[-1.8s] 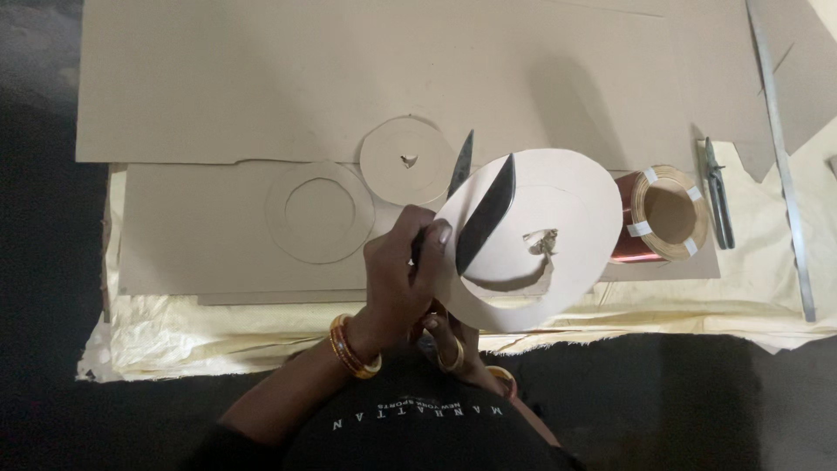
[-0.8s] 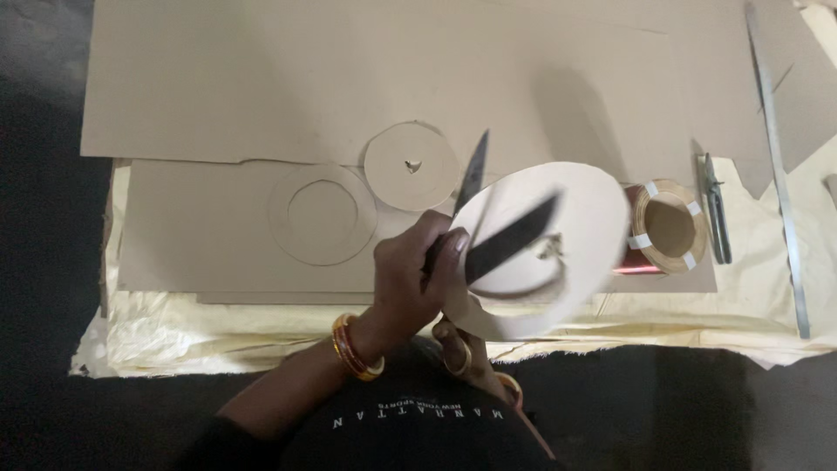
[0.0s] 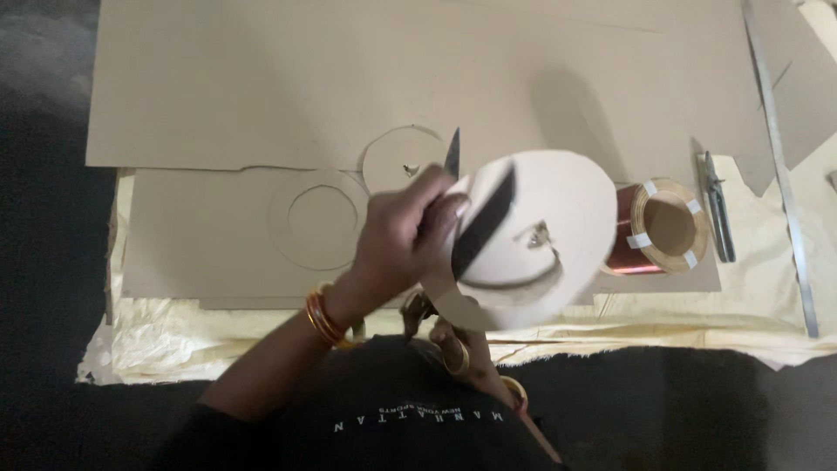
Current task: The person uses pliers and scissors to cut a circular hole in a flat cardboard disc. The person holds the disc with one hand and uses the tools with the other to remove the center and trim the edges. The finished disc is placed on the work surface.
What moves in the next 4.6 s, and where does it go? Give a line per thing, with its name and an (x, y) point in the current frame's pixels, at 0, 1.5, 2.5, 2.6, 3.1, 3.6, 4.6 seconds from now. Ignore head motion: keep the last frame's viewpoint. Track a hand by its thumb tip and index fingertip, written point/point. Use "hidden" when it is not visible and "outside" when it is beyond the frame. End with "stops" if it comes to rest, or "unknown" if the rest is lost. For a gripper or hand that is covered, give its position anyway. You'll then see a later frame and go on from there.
cardboard disc cut into a ring: (521, 239) (530, 249) (537, 244) (538, 231) (543, 249) (529, 232) (536, 248)
left hand: (461, 197)/(456, 210) (465, 210)/(455, 218) (459, 228)/(450, 234) (459, 206)/(450, 206) (466, 220)/(460, 222) (448, 206)/(443, 208) (458, 228)/(450, 234)
right hand: (448, 333)/(435, 335) (441, 321)/(439, 332) (440, 310)/(437, 312) (441, 313)/(441, 315) (439, 321)/(434, 321) (462, 303)/(456, 299) (452, 321)/(446, 316)

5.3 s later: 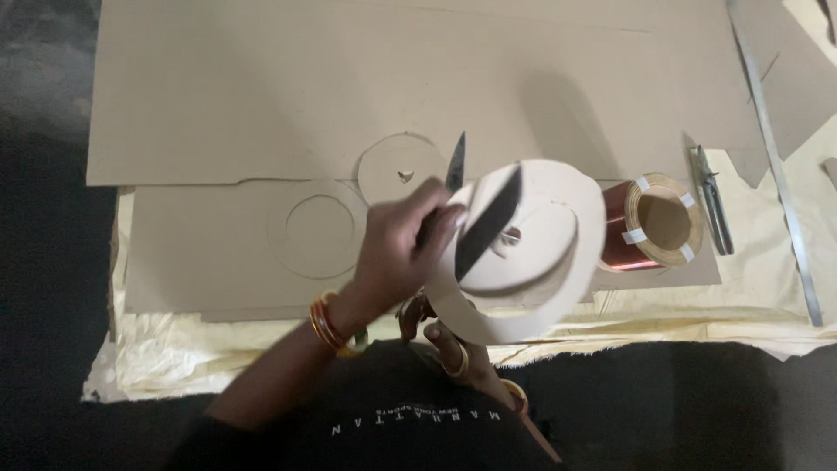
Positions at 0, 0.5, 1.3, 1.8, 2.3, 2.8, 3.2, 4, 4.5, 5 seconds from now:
cardboard disc cut into a ring: (515, 251) (527, 265) (515, 244) (528, 258) (520, 254) (492, 239) (509, 260) (526, 257) (503, 256) (530, 262)
large scissors with brass handles: (455, 270) (458, 275) (446, 260) (456, 274) (450, 273) (433, 263) (445, 276) (454, 271) (449, 269) (458, 281)
left hand: (460, 210)/(451, 224) (453, 235)/(445, 243) (446, 205)/(438, 215) (453, 232)/(447, 234) (440, 234)/(436, 241) (425, 199)/(424, 210) (442, 234)/(437, 241) (431, 237)/(429, 247) (448, 212)/(443, 229) (444, 238)/(439, 251)
right hand: (434, 331)/(426, 312) (427, 333)/(420, 338) (429, 323)/(418, 323) (426, 328)/(417, 315) (427, 323)/(422, 326) (414, 315)/(407, 324) (432, 344)/(414, 334) (427, 329)/(421, 320) (442, 330)/(427, 333) (430, 341)/(424, 331)

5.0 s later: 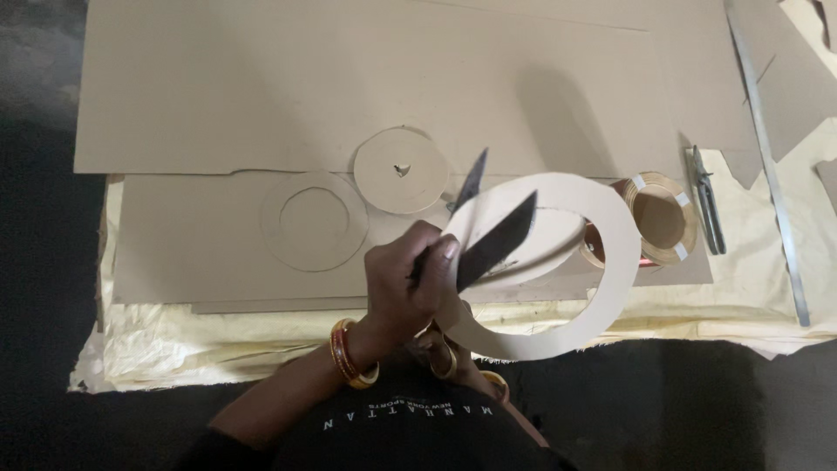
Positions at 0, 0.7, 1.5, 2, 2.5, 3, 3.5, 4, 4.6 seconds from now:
cardboard disc cut into a ring: (538, 266) (526, 246) (540, 270) (526, 259) (556, 278) (538, 272) (548, 263) (552, 254) (536, 263)
large scissors with brass handles: (456, 279) (462, 260) (467, 269) (462, 265) (487, 276) (492, 283) (501, 282) (494, 285) (500, 289)
left hand: (451, 239)/(445, 251) (450, 227)/(443, 236) (457, 233)/(453, 239) (446, 228)/(445, 235) (468, 246)/(464, 256) (455, 246)/(461, 240) (461, 252)/(459, 244) (468, 256)/(463, 262) (465, 260)/(465, 267)
right hand: (427, 338)/(421, 329) (442, 320)/(438, 325) (439, 323)/(434, 321) (457, 321)/(452, 305) (453, 328)/(451, 279) (471, 361)/(473, 368) (483, 359)/(481, 352) (486, 354)/(475, 322) (484, 364)/(483, 348)

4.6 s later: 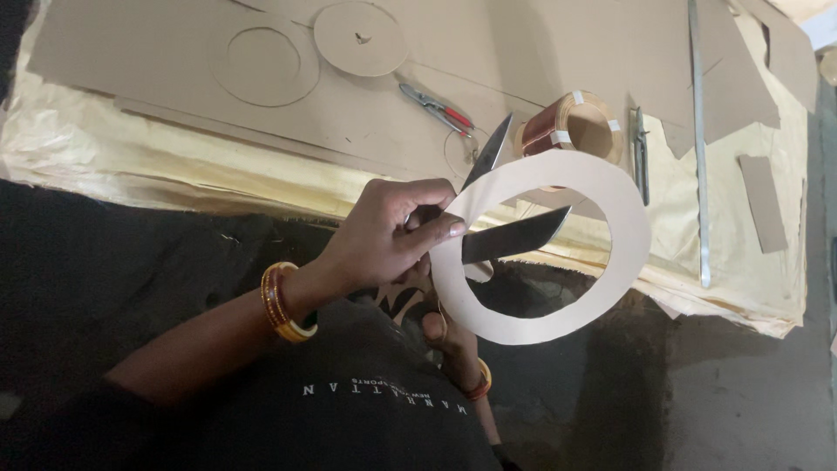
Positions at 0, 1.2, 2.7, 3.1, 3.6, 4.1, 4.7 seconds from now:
cardboard disc cut into a ring: (539, 246) (530, 277) (134, 68) stops
cardboard disc with punched center: (360, 39) (360, 39) (360, 39) (360, 39) (428, 48) (331, 89) (228, 134)
large scissors with brass handles: (463, 246) (470, 258) (425, 236) (430, 248) (475, 224) (408, 209) (246, 61)
red-handled cutting pliers: (438, 109) (438, 109) (438, 109) (438, 109) (438, 109) (438, 109) (394, 155)
left hand: (461, 224)/(456, 230) (461, 241)/(462, 239) (320, 216)/(326, 221) (402, 77)/(381, 6) (407, 58)/(406, 41) (274, 95)/(252, 70) (253, 162)/(263, 148)
right hand: (430, 320)/(429, 301) (425, 304)/(423, 287) (435, 281)/(425, 302) (433, 286)/(427, 274) (432, 287)/(427, 286) (395, 243)/(406, 238) (390, 167)/(394, 156)

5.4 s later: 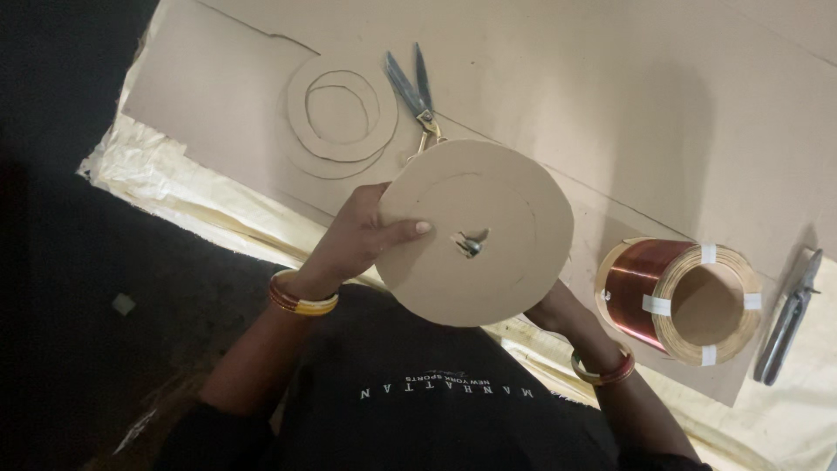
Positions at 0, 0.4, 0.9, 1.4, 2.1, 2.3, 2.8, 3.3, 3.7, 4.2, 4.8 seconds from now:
cardboard disc with punched center: (473, 233) (463, 232) (444, 236) (448, 234) (497, 256) (528, 248) (579, 221) (613, 251) (650, 254) (649, 256) (632, 270)
red-handled cutting pliers: (469, 245) (468, 235) (456, 227) (452, 208) (460, 206) (460, 203) (479, 202) (470, 209) (489, 221) (487, 215) (475, 224)
left hand: (428, 227)/(432, 203) (435, 233)/(430, 190) (427, 234)/(424, 203) (427, 235)/(423, 219) (447, 187)/(443, 168) (456, 189)/(448, 173) (463, 191)/(439, 210) (505, 141)/(482, 145) (500, 170)/(480, 174) (497, 181)/(478, 192) (513, 166)/(494, 165)
right hand: (497, 290)/(491, 271) (483, 294)/(476, 278) (473, 296)/(464, 287) (458, 312)/(458, 287) (459, 300)/(458, 293) (447, 293)/(446, 287) (430, 270)/(418, 263) (436, 273)/(431, 292) (440, 266)/(417, 267) (434, 264)/(419, 259) (422, 264)/(407, 277)

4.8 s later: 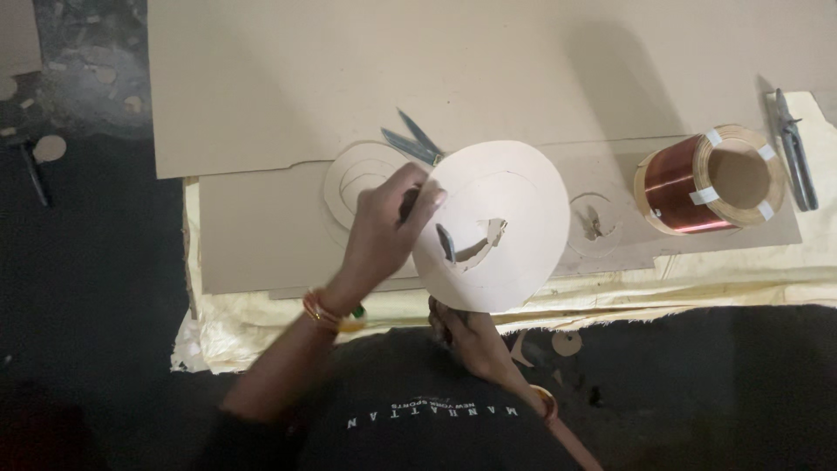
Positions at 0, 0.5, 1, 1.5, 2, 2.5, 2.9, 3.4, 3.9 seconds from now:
cardboard disc with punched center: (490, 226) (502, 226) (506, 232) (506, 231) (504, 239) (507, 233) (502, 227) (507, 228) (481, 220)
red-handled cutting pliers: (446, 247) (457, 249) (462, 255) (457, 255) (461, 258) (456, 256) (459, 252) (467, 249) (449, 247)
left hand: (438, 193)/(427, 200) (443, 207)/(436, 216) (447, 229)/(440, 240) (444, 236)/(439, 244) (450, 223)/(442, 231) (443, 227)/(436, 237) (438, 234)/(435, 243) (440, 235)/(431, 253) (423, 196)/(418, 205)
right hand: (440, 299)/(436, 315) (434, 310)/(426, 302) (436, 310)/(429, 300) (437, 319)/(429, 313) (432, 309)/(421, 305) (427, 321)/(426, 296) (426, 313)/(422, 294) (433, 308)/(425, 293) (424, 304)/(424, 313)

